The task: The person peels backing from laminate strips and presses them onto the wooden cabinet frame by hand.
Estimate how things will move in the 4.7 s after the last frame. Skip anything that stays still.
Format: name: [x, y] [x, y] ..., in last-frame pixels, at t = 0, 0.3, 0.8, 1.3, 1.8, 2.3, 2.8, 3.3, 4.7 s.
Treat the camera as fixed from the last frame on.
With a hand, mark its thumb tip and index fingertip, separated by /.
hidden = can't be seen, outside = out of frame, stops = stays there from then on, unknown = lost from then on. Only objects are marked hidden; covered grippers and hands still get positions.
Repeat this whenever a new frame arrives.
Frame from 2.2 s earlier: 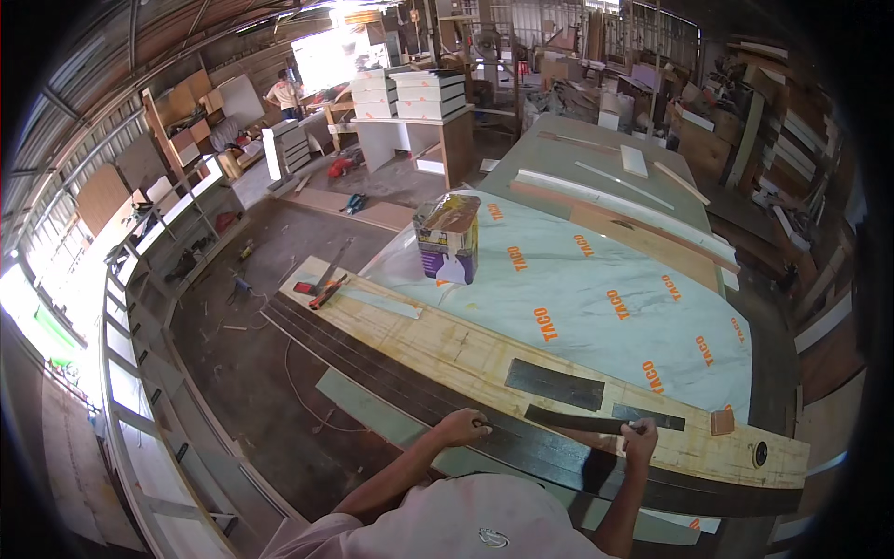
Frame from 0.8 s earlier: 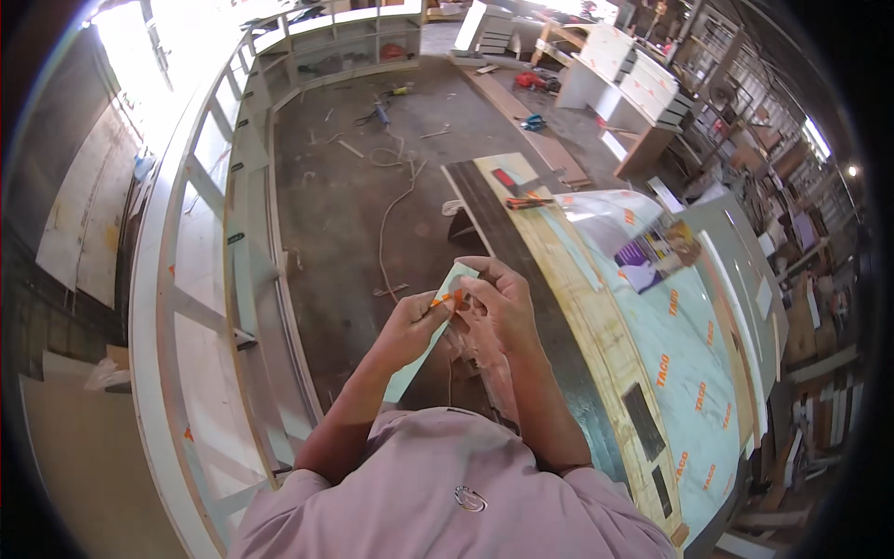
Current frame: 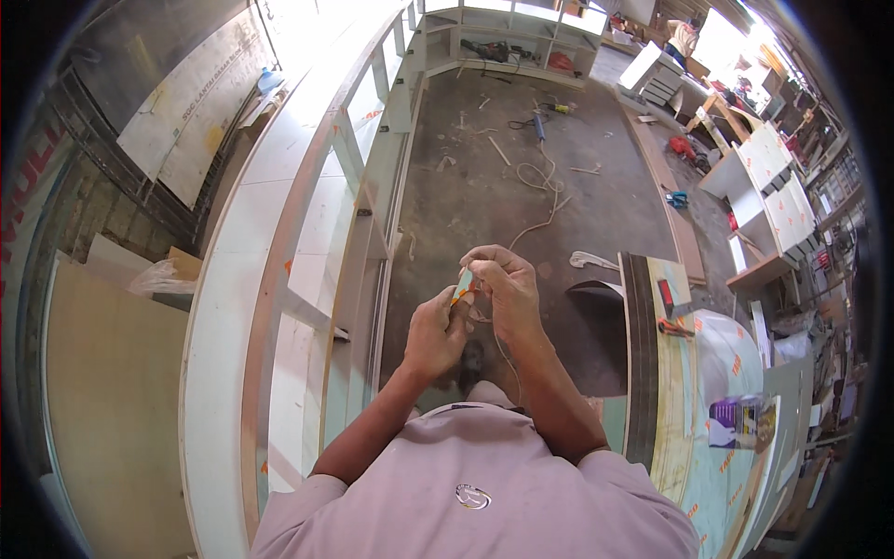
pale laminate strip: [461, 289] [460, 199] [456, 102] [462, 56] [470, 34] [458, 13] outside [453, 1] outside
clear backing film with orange print: [462, 292] [461, 200] hidden hidden hidden [480, 28] [536, 52] [569, 92] hidden
left hand: [467, 302]/[472, 298] [461, 215]/[465, 211] [449, 114]/[450, 94] [460, 59]/[462, 51] [469, 33]/[469, 35] outside/[440, 1] outside outside outside
right hand: [479, 263]/[469, 261] [473, 177]/[461, 171] [464, 90]/[460, 94] [472, 49]/[470, 50] [477, 35]/[480, 35] [493, 32]/[496, 31] [539, 52]/[542, 52] [560, 92]/[561, 94] outside

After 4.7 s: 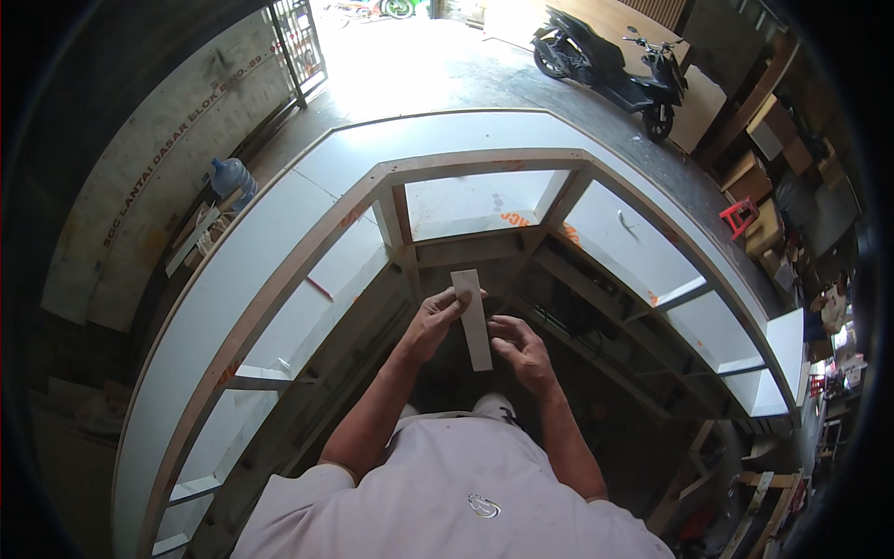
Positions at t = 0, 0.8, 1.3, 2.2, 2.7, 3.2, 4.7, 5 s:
pale laminate strip: [472, 320] [474, 244] [439, 222] [417, 216] [407, 212] stops
left hand: [468, 297]/[481, 295] [388, 237]/[364, 226] [399, 229]/[384, 219] [392, 230]/[373, 225] [426, 244]/[407, 236] [419, 241]/[405, 235] stops
right hand: [497, 341]/[496, 322] [477, 246]/[473, 240] [439, 224]/[440, 218] [418, 199]/[420, 190] [408, 196]/[412, 186] [406, 192]/[408, 186] [403, 177]/[407, 175] [403, 177]/[408, 177]

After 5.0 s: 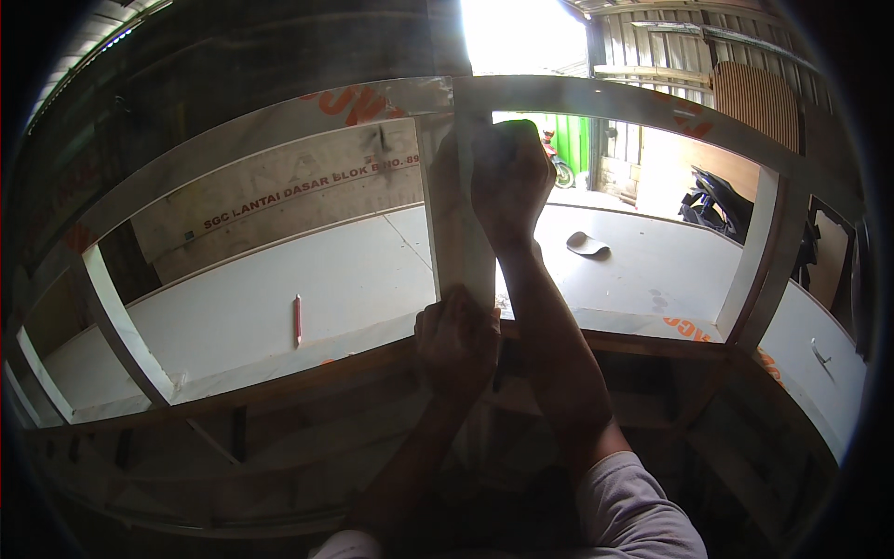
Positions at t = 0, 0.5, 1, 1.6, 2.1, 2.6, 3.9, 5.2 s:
pale laminate strip: [478, 231] [478, 231] [480, 229] [479, 223] [480, 229] [483, 221] [485, 212] [485, 210]
left hand: [494, 311]/[469, 294] [496, 315]/[467, 291] [495, 316]/[466, 291] [493, 317]/[464, 290] [496, 320]/[467, 289] [501, 314]/[471, 295] [451, 344]/[432, 326] [455, 306]/[430, 301]
right hand: [484, 131]/[495, 141] [476, 122]/[498, 142] [460, 115]/[495, 139] [464, 124]/[498, 146] [460, 118]/[500, 141] [462, 114]/[501, 135] [490, 301]/[507, 294] [492, 287]/[502, 287]

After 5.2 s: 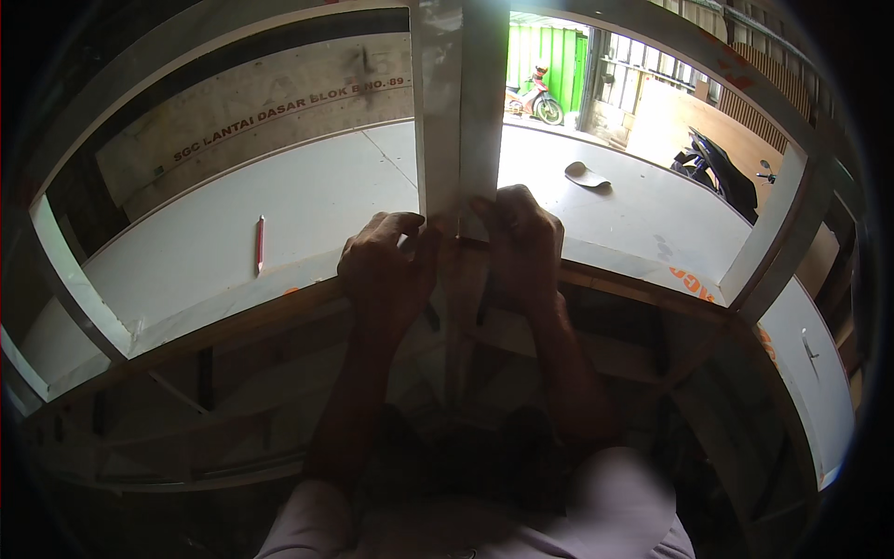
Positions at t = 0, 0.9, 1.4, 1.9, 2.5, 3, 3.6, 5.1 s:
pale laminate strip: [482, 119] [462, 120] [468, 117] [466, 118] [480, 124] stops
left hand: [439, 226]/[410, 219] [443, 129]/[417, 131] [435, 136]/[419, 127] [446, 143]/[425, 141] [466, 125]/[431, 143] [463, 122]/[429, 144] [424, 127]/[427, 145] [414, 132]/[427, 133]
right hand: [484, 206]/[495, 207] [485, 72]/[504, 88] [494, 55]/[500, 76] [490, 56]/[495, 74] [471, 15]/[534, 26] [478, 14]/[497, 19] [467, 194]/[489, 150] [480, 238]/[502, 233]

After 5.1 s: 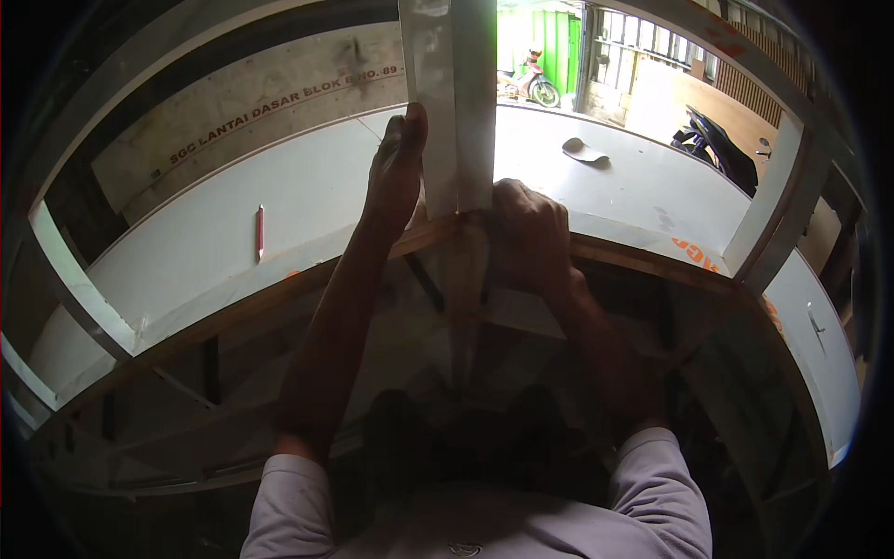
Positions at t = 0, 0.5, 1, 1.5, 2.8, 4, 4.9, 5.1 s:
left hand: [411, 113]/[424, 115] [404, 103]/[432, 100] [413, 93]/[440, 88] [415, 107]/[441, 133] [415, 109]/[431, 145] outside/[400, 34] outside/[395, 44] outside/[400, 37]
right hand: [482, 214]/[503, 209] [497, 204]/[506, 190] [503, 226]/[514, 194] [481, 180]/[508, 136] outside outside [446, 136]/[483, 90] [454, 174]/[488, 122]

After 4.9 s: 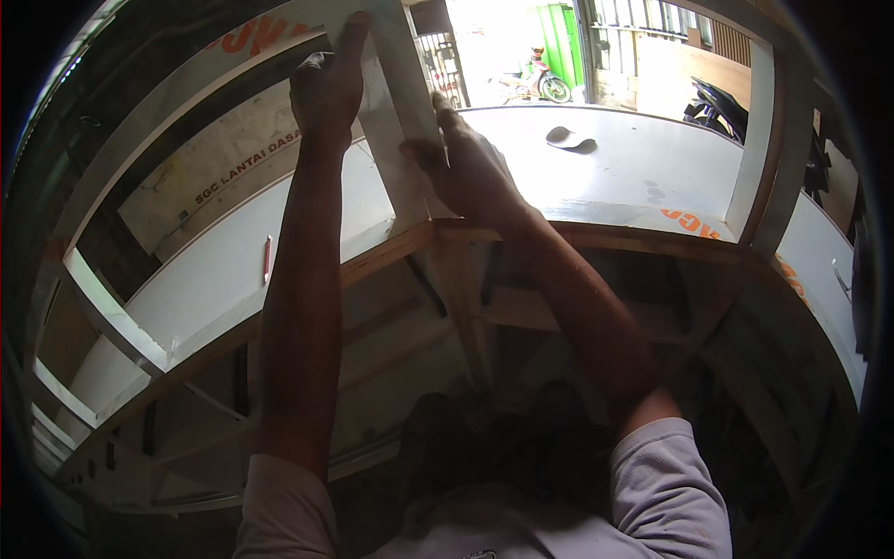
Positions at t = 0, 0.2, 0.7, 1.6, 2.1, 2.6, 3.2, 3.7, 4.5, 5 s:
left hand: [361, 25]/[348, 74] [353, 21]/[351, 66] [379, 71]/[377, 90] [404, 106]/[422, 94] [405, 103]/[417, 101] [354, 102]/[413, 100] [359, 102]/[422, 113] [337, 107]/[384, 90] [326, 136]/[359, 128] [373, 189]/[330, 179]
right hand: [406, 149]/[439, 98] [423, 183]/[451, 127] [434, 210]/[451, 142] [459, 211]/[466, 202] [459, 209]/[465, 196] [436, 183]/[460, 144] [395, 56]/[419, 49] [379, 26]/[401, 39] [445, 225]/[463, 183] [453, 239]/[457, 201]

